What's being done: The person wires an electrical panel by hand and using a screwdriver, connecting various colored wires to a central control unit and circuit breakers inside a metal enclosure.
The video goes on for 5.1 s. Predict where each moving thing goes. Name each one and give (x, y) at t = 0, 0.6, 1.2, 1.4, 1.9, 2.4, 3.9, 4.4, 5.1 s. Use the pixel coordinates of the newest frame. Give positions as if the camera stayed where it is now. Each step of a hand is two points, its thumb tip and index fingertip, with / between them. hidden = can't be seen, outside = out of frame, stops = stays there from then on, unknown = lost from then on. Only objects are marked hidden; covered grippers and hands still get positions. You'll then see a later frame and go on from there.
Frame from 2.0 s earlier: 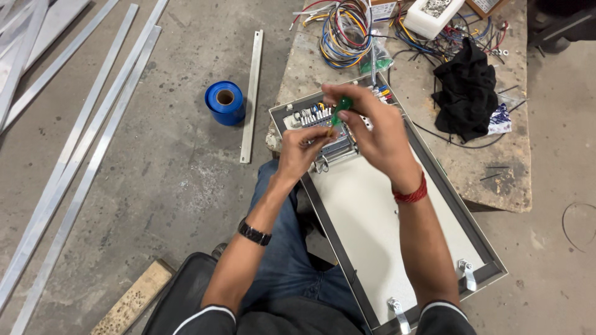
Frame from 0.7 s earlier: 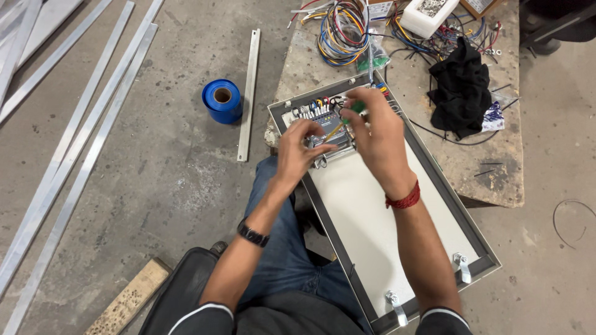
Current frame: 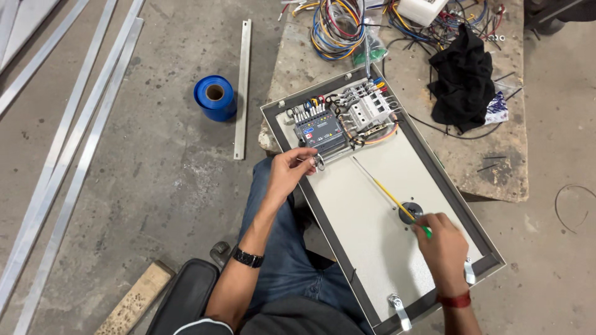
thin wires with white ferrule ends: (318, 162) (320, 165) (320, 163) (319, 164) (320, 166) (317, 167) (321, 152) stops
right hand: (415, 228)/(420, 226) (317, 171)/(319, 165) (321, 165)/(323, 163) (316, 169)/(320, 163) (317, 170)/(318, 168) (318, 174)/(318, 169) (322, 169)/(325, 169) stops

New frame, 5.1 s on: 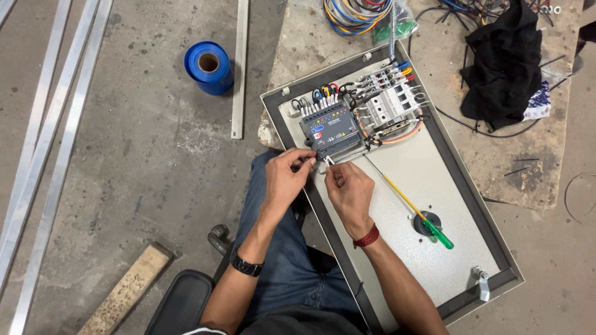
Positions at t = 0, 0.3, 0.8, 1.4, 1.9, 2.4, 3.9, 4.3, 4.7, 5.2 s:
left hand: (313, 159)/(312, 153) (312, 159)/(312, 154) (305, 162)/(287, 142) (303, 168)/(280, 136) (303, 171)/(282, 138) (316, 171)/(314, 163) (319, 160)/(321, 160) (309, 168)/(282, 139) (304, 170)/(281, 144) (304, 171)/(282, 143)

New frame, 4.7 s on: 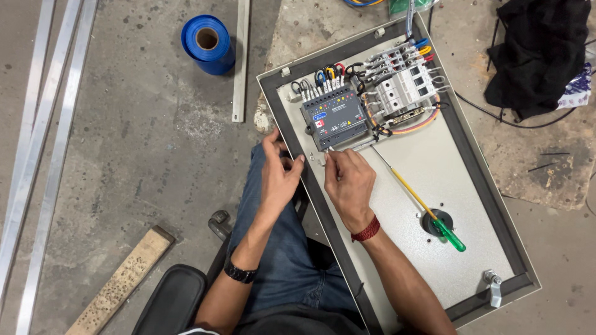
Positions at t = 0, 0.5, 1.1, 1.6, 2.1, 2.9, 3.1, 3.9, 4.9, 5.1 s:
screwdriver with green handle and yellow shaft: (419, 199) (419, 199) (419, 199) (419, 199) (415, 195) (466, 146) (469, 133) (408, 143) (361, 180) (364, 172)
left hand: (301, 158)/(275, 128) (300, 158)/(277, 128) (302, 158)/(278, 126) (302, 155)/(277, 124) (328, 166)/(321, 154) (337, 179)/(338, 172) stops
right hand: (327, 156)/(330, 157) (330, 155)/(329, 153) (329, 154)/(329, 153) (328, 156)/(332, 157) (427, 226)/(435, 214) (535, 165)/(590, 150) (516, 131)/outside (431, 131)/(499, 98) (389, 177)/(366, 167) (397, 172)/(367, 153)

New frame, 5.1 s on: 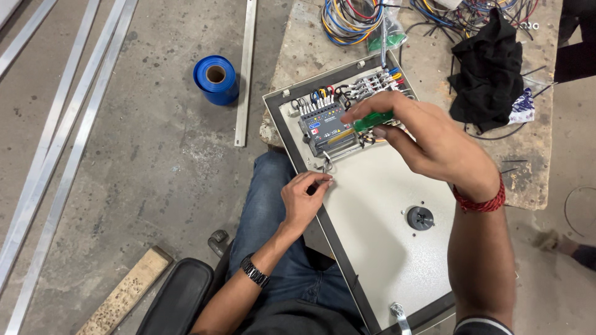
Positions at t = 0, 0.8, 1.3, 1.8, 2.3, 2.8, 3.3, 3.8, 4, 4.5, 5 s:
screwdriver with green handle and yellow shaft: (354, 130) (459, 168) (427, 198) stops
left hand: (330, 181)/(328, 177) (329, 179)/(326, 173) (324, 170)/(325, 167) (312, 162)/(314, 157) (301, 153)/(300, 149) (307, 173)/(282, 151) (307, 172)/(287, 152) (307, 173)/(287, 153) (306, 174)/(288, 153) (307, 176)/(288, 154) (311, 174)/(292, 151)
right hand: (374, 130)/(356, 108) (513, 185)/(527, 180) (388, 207)/(386, 200) (323, 171)/(323, 164) (323, 169)/(325, 166) (326, 165)/(329, 164) (324, 163)/(328, 163) (322, 163)/(327, 164) (322, 164)/(328, 165) (323, 163)/(327, 163) (327, 161)/(331, 163)

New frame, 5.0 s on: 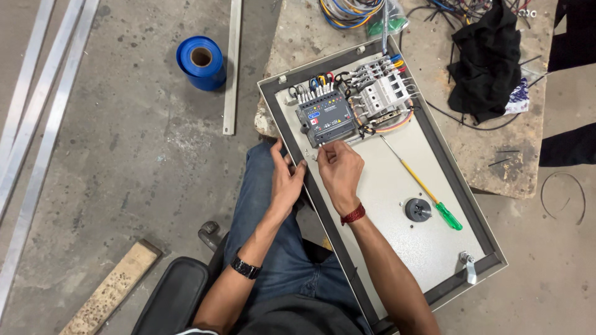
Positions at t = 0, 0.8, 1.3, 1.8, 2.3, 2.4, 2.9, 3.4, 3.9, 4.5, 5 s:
screwdriver with green handle and yellow shaft: (422, 185) (422, 185) (425, 189) (473, 189) (394, 94) (382, 92) (365, 102) (345, 103) stops
thin wires with white ferrule ends: (321, 147) (334, 151) (331, 151) (325, 147) (321, 145) (319, 144) (322, 144) stops
left hand: (303, 162)/(283, 138) (321, 162)/(318, 150) (332, 160)/(326, 155) (325, 153)/(326, 146) (322, 152)/(321, 144) (322, 152)/(321, 144) (323, 151)/(319, 141) stops
right hand: (321, 150)/(324, 151) (357, 166)/(359, 164) (440, 224)/(443, 203) (519, 189)/(522, 190) (429, 71)/(459, 56) (415, 72)/(440, 52) (389, 92)/(399, 69) (354, 95)/(362, 80) (326, 101)/(344, 81) (345, 91)/(357, 62) (352, 93)/(353, 51)

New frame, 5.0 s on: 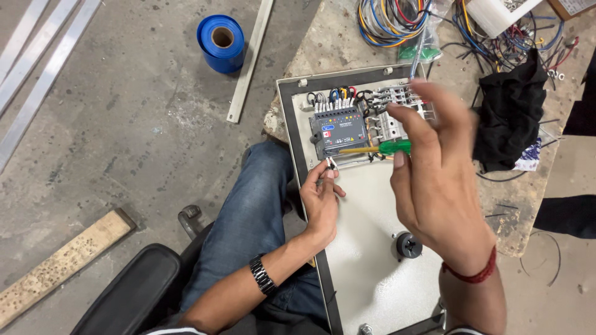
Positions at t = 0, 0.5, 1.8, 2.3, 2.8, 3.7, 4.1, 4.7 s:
screwdriver with green handle and yellow shaft: (374, 149) (387, 144) hidden hidden hidden (364, 162) (362, 156) (386, 157)
right hand: (388, 144)/(404, 105) (402, 135)/(420, 100) (380, 173)/(390, 148) (395, 186)/(396, 149) (412, 161)/(415, 151) (390, 158)/(400, 160) (386, 161)/(409, 157) (413, 166)/(421, 172)

